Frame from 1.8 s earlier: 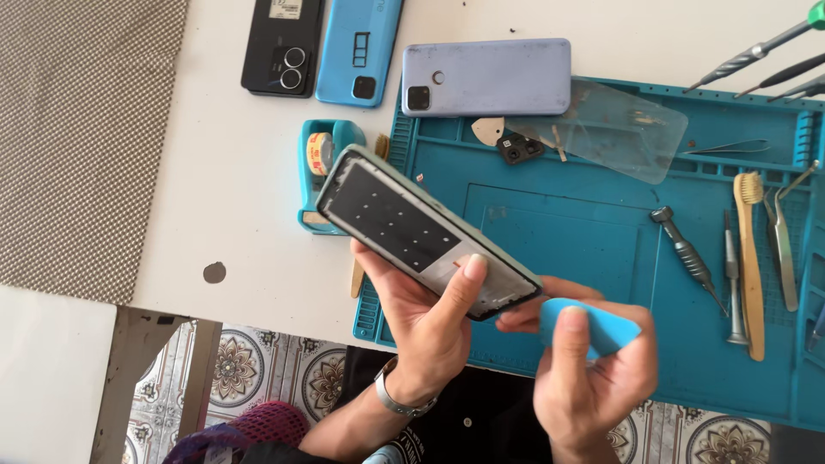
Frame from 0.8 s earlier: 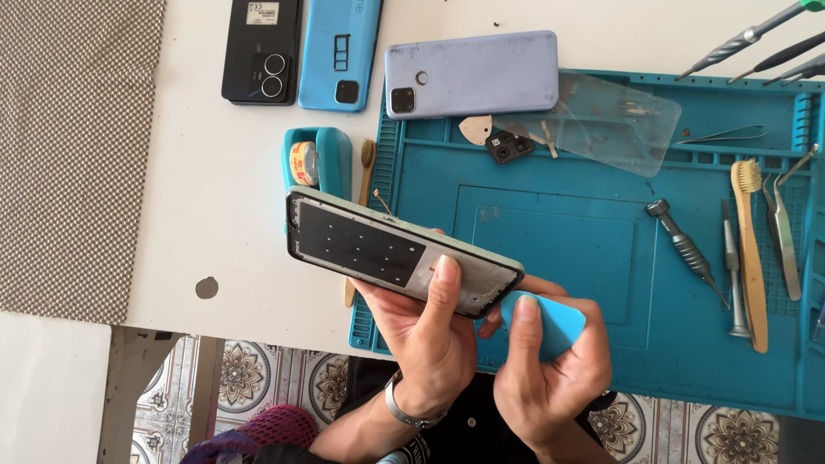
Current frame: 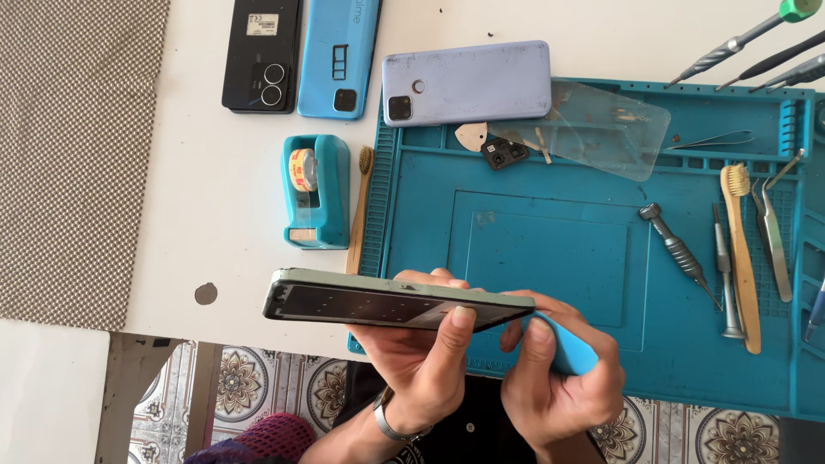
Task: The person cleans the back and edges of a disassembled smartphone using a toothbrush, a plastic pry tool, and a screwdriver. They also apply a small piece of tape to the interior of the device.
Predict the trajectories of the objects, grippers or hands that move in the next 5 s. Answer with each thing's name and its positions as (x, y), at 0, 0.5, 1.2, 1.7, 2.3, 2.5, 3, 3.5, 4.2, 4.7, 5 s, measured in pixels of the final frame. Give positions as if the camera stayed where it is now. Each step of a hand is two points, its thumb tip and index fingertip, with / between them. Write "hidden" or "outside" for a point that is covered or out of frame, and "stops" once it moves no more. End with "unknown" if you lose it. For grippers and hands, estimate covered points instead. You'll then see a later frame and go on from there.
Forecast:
disassembled smartphone with mint green frame: (397, 302) (407, 288) (435, 267) (425, 293) (427, 301) (432, 302) (457, 299) (457, 299) (433, 325) (455, 335) (461, 334)
blue plastic pry tool: (565, 345) (541, 329) (531, 325) (519, 343) (517, 345) (519, 342) (547, 318) (556, 314) (518, 383) (527, 387) (547, 388)
left hand: (466, 309)/(382, 267) (476, 307)/(448, 272) (485, 301)/(428, 241) (488, 310)/(473, 284) (493, 319)/(483, 297) (494, 322)/(483, 301) (508, 327)/(484, 278) (505, 324)/(467, 267) (494, 337)/(456, 304) (506, 326)/(474, 308) (519, 334)/(489, 313)
right hand: (539, 315)/(548, 312) (523, 305)/(533, 297) (512, 298)/(532, 291) (500, 313)/(515, 295) (492, 313)/(509, 294) (494, 306)/(512, 289) (517, 278)/(533, 269) (520, 280)/(532, 277) (489, 350)/(501, 330) (501, 344)/(515, 329) (511, 345)/(531, 326)

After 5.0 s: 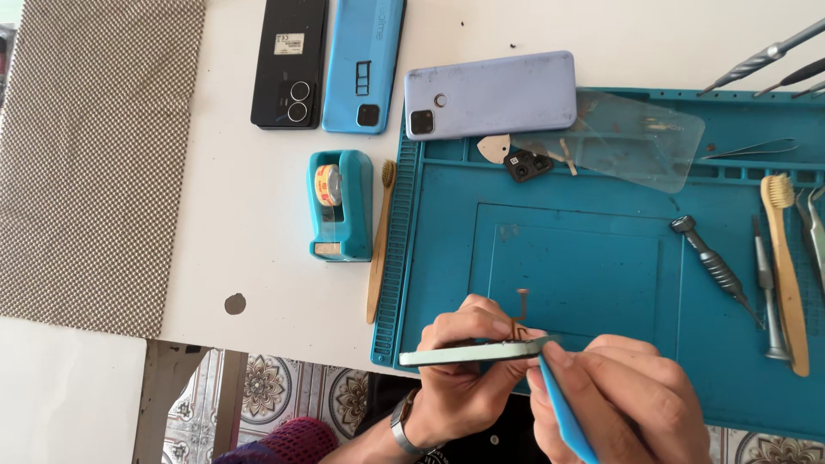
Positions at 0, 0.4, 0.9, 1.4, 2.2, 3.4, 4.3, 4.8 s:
disassembled smartphone with mint green frame: (477, 352) (502, 336) (524, 341) (551, 341) (486, 331) (425, 329) (440, 367) (454, 361)
blue plastic pry tool: (565, 411) (613, 368) (645, 358) (660, 332) (656, 326) (534, 453) (592, 423) (591, 403)
left hand: (536, 353)/(505, 331) (550, 359)/(541, 327) (565, 374)/(566, 343) (577, 389)/(557, 318) (539, 383)/(477, 256) (416, 347)/(406, 218) (379, 338)/(476, 262) (426, 333)/(469, 249)
right hand: (528, 365)/(548, 347) (573, 327)/(587, 312) (596, 303)/(611, 300) (621, 296)/(635, 282) (638, 318)/(659, 253) (488, 414)/(501, 389) (535, 404)/(537, 371) (541, 381)/(551, 348)

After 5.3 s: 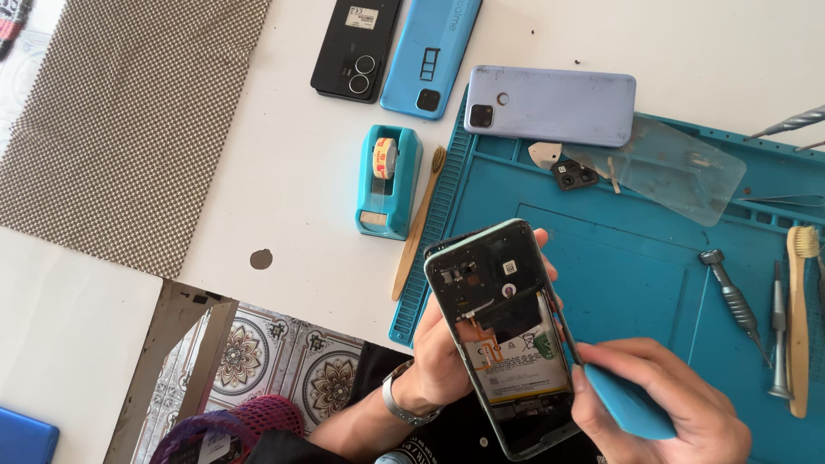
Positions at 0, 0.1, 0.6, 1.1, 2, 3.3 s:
disassembled smartphone with mint green frame: (505, 339) (508, 340) (517, 319) (584, 318) (576, 302) (504, 338)
blue plastic pry tool: (627, 402) (621, 403) (643, 405) (710, 374) (728, 336) (645, 429)
left hand: (481, 297)/(529, 236) (487, 312)/(531, 239) (532, 354)/(530, 244) (572, 333)/(559, 239) (558, 295)/(572, 261) (458, 310)/(540, 281)
right hand: (572, 376)/(579, 349) (570, 383)/(580, 349) (582, 376)/(613, 336) (628, 321)/(654, 282) (639, 285)/(659, 259) (578, 375)/(587, 364)

